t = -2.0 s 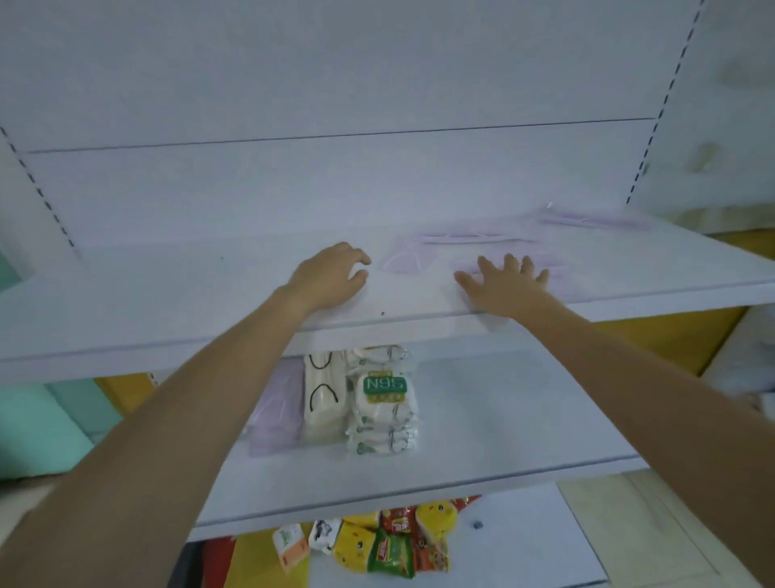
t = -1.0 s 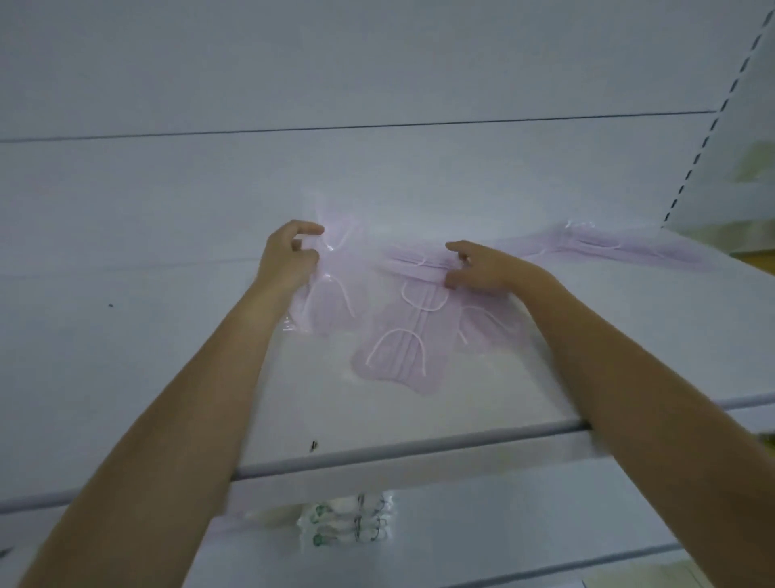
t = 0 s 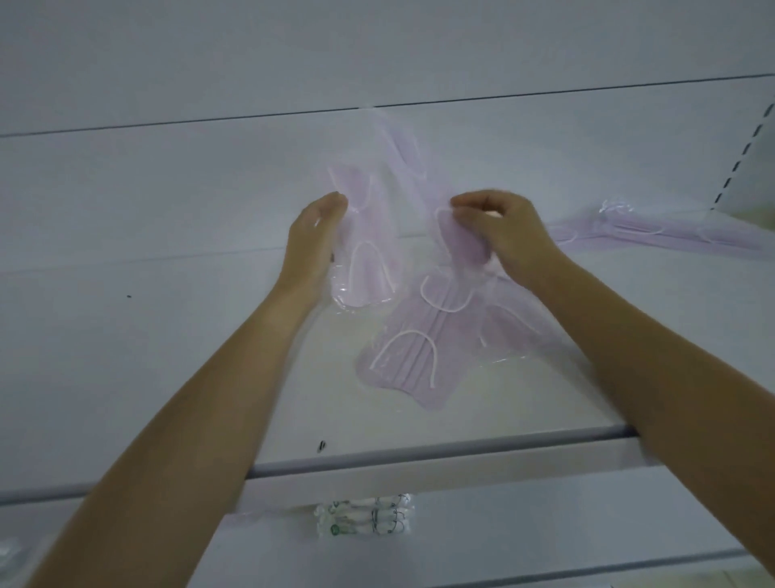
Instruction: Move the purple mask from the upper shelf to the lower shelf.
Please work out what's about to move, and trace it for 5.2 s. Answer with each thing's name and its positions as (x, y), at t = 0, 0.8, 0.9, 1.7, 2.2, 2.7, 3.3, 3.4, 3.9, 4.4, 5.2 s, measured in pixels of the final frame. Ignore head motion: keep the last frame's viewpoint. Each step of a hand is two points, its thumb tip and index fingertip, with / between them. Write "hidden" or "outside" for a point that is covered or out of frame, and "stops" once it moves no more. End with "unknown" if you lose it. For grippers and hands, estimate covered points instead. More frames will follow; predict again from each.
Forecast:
purple wrapped mask bundle: (362, 240) (350, 248) (349, 246) (360, 250) (396, 252) (357, 245) (463, 216) (496, 217) (515, 227) (579, 228) (511, 228)
purple wrapped mask: (424, 337) (442, 330) (440, 311) hidden hidden hidden hidden hidden hidden hidden hidden
purple wrapped mask: hidden hidden hidden (483, 259) (405, 257) hidden hidden hidden hidden hidden hidden
purple wrapped mask: (509, 321) (509, 321) (509, 321) (509, 321) (509, 321) (502, 276) hidden hidden hidden hidden hidden
purple wrapped mask: (678, 232) (678, 232) (678, 232) (678, 232) (678, 232) (678, 232) (678, 232) (678, 232) (623, 241) (577, 231) hidden
purple wrapped mask: (579, 234) (579, 234) (579, 234) (579, 234) (579, 234) (579, 234) (579, 234) (579, 234) (579, 234) (587, 253) (599, 281)
left hand: (345, 204)/(343, 200) (317, 247)/(330, 221) (318, 246)/(331, 218) (327, 244)/(338, 221) (389, 250)/(389, 220) (340, 246)/(337, 216) (446, 220)/(424, 180) (481, 220)/(452, 161) (499, 235)/(485, 195) (573, 220)/(551, 199) (490, 236)/(486, 204)
right hand: (455, 214)/(449, 203) (451, 264)/(422, 238) (460, 239)/(433, 205) (497, 270)/(511, 240) (417, 240)/(431, 213) (477, 258)/(478, 240) (537, 185)/(556, 171) (616, 198)/(632, 182) (656, 248)/(654, 237) (592, 213)/(623, 237) (601, 263)/(593, 235)

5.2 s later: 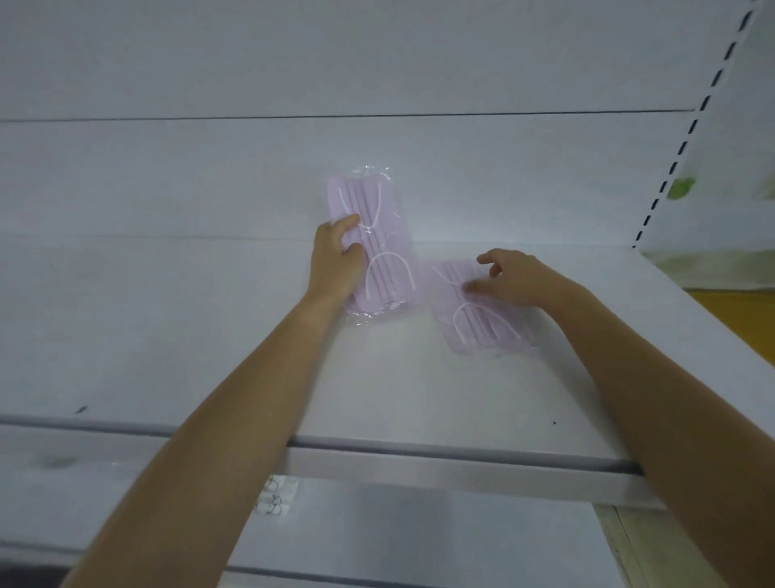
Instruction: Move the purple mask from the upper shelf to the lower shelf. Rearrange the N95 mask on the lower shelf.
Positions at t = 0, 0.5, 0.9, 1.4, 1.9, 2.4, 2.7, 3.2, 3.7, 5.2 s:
purple wrapped mask bundle: (373, 242) (344, 242) outside outside (26, 474) (138, 409) (159, 405) (158, 413) stops
purple wrapped mask: (475, 306) (450, 208) hidden hidden hidden hidden hidden hidden hidden hidden
stack of N95 mask packs: (276, 496) (276, 496) (276, 496) (276, 496) (276, 496) (276, 496) (276, 496) (276, 496) (276, 496) (443, 463)
left hand: (348, 247)/(356, 217) (310, 232)/(316, 204) outside outside outside/(14, 478) (98, 424)/(117, 405) (128, 433)/(146, 419) (106, 453)/(130, 429) (215, 483)/(220, 448) (423, 465)/(392, 443)
right hand: (467, 288)/(477, 258) (453, 192)/(460, 154) outside/(34, 295) outside (52, 506)/(75, 459) (151, 435)/(161, 412) (165, 427)/(179, 412) (153, 441)/(163, 416) (264, 452)/(305, 425) (460, 476)/(459, 448)

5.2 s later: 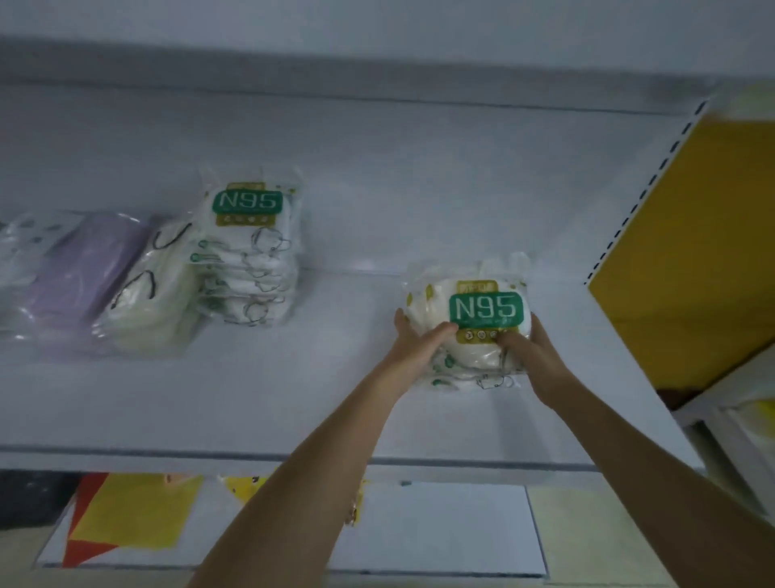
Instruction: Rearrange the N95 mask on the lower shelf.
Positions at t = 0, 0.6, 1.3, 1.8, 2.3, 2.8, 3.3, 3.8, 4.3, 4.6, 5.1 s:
stack of N95 mask packs: (475, 325) (532, 292) (569, 307) (579, 306) (583, 319) (580, 322) (584, 332) (585, 335) (584, 340) (576, 380) (576, 380)
left hand: (453, 323)/(406, 311) (515, 295)/(498, 251) (569, 297)/(534, 261) (574, 289)/(528, 254) (569, 299)/(545, 275) (569, 295)/(540, 271) (572, 293)/(517, 264) (581, 299)/(541, 267) (574, 300)/(527, 259) (499, 259)/(473, 213) (270, 286)/(220, 244)
right hand: (497, 338)/(495, 307) (559, 275)/(544, 276) (588, 287)/(568, 291) (601, 272)/(580, 276) (607, 279)/(603, 278) (603, 280)/(605, 278) (600, 289)/(596, 301) (602, 292)/(592, 306) (606, 292)/(644, 282) (535, 276)/(559, 240) (266, 262)/(300, 224)

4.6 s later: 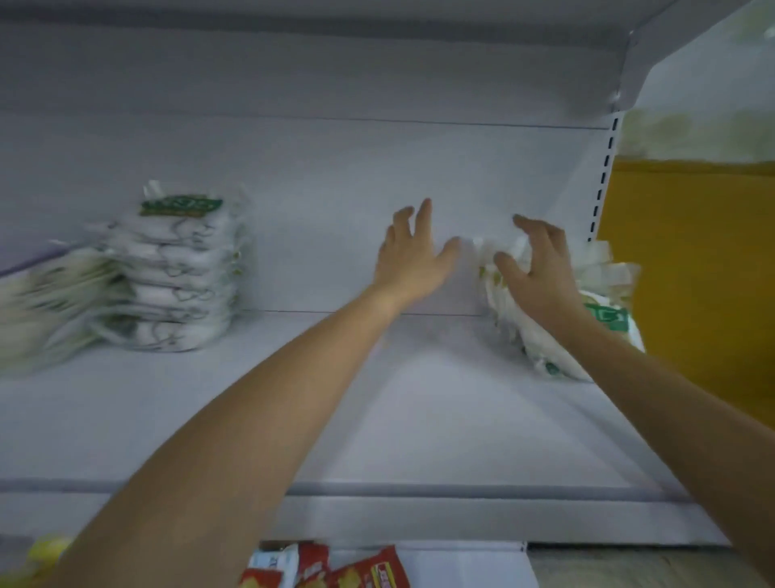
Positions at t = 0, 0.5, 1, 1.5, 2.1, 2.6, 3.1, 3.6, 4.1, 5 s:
stack of N95 mask packs: (179, 236) (179, 236) (213, 231) (207, 228) (418, 249) (615, 321) (620, 346) (562, 248) (428, 274) (455, 291)
left hand: (455, 234)/(421, 195) (185, 274)/(133, 215) (191, 305)/(120, 251) (156, 256)/(96, 230) (378, 265)/(358, 254) (626, 374)/(533, 304) (610, 363)/(575, 350) (537, 253)/(506, 237) (412, 281)/(400, 266) (443, 274)/(436, 255)
right hand: (499, 253)/(517, 215) (182, 235)/(237, 216) (194, 226)/(225, 261) (196, 232)/(199, 242) (460, 268)/(444, 275) (660, 338)/(665, 336) (674, 363)/(670, 371) (605, 252)/(669, 212) (428, 322)/(447, 277) (494, 297)/(493, 260)

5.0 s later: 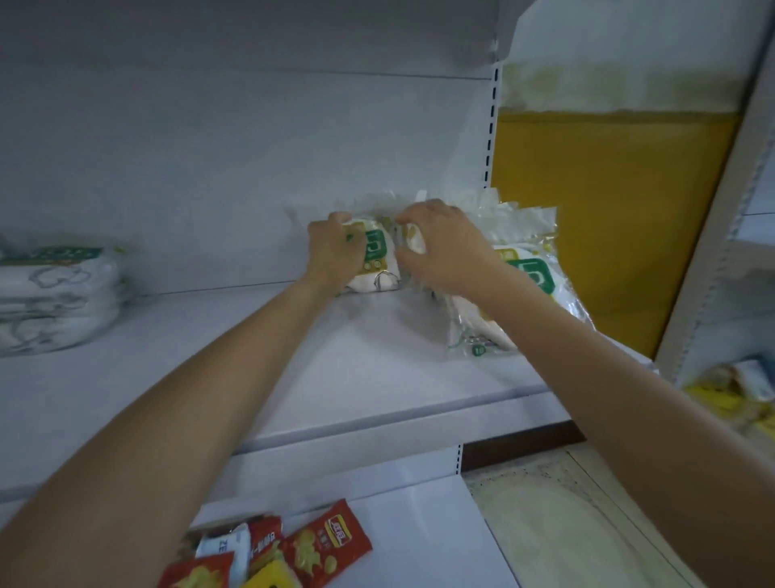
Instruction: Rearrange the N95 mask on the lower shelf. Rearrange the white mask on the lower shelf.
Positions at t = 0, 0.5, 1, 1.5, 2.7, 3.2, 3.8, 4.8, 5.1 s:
stack of N95 mask packs: (367, 249) (358, 233) stops
stack of N95 mask packs: (61, 296) (61, 296) (61, 296) (58, 274) (349, 250) (354, 293) (361, 289) stops
left hand: (351, 232)/(342, 214) (235, 254)/(224, 221) (88, 318)/(10, 265) (107, 319)/(58, 263) (360, 281)/(300, 234) (335, 287)/(304, 244) (324, 271)/(335, 273) (328, 259)/(336, 263) (312, 253)/(323, 243)
right hand: (395, 245)/(392, 211) (259, 273)/(271, 228) (31, 277)/(112, 256) (111, 293)/(106, 278) (357, 275)/(405, 235) (331, 271)/(345, 247) (337, 265)/(350, 226) (330, 258)/(348, 228) (332, 263)/(346, 234)

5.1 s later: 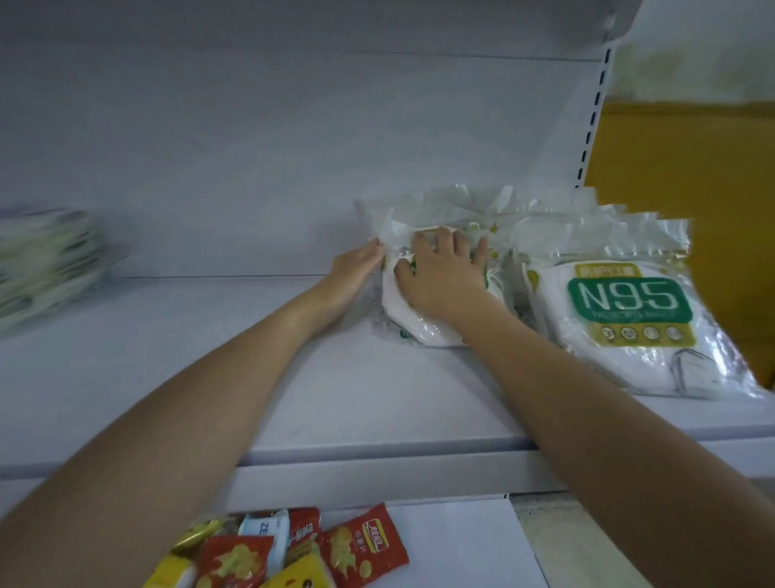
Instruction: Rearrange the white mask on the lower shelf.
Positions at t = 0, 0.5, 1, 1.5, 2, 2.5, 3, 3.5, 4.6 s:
stack of white masks with black loops: (48, 264) (48, 264) (107, 270) (144, 268) (134, 263) (136, 263) (143, 270) (145, 272) (232, 283)
left hand: (384, 246)/(395, 236) (206, 185)/(209, 144) outside outside outside outside outside outside (61, 220)/(102, 259)
right hand: (403, 258)/(419, 229) (226, 229)/(236, 183) outside/(59, 232) outside/(6, 236) outside outside/(62, 228) (11, 246)/(34, 239) outside/(29, 236) (105, 249)/(118, 247)

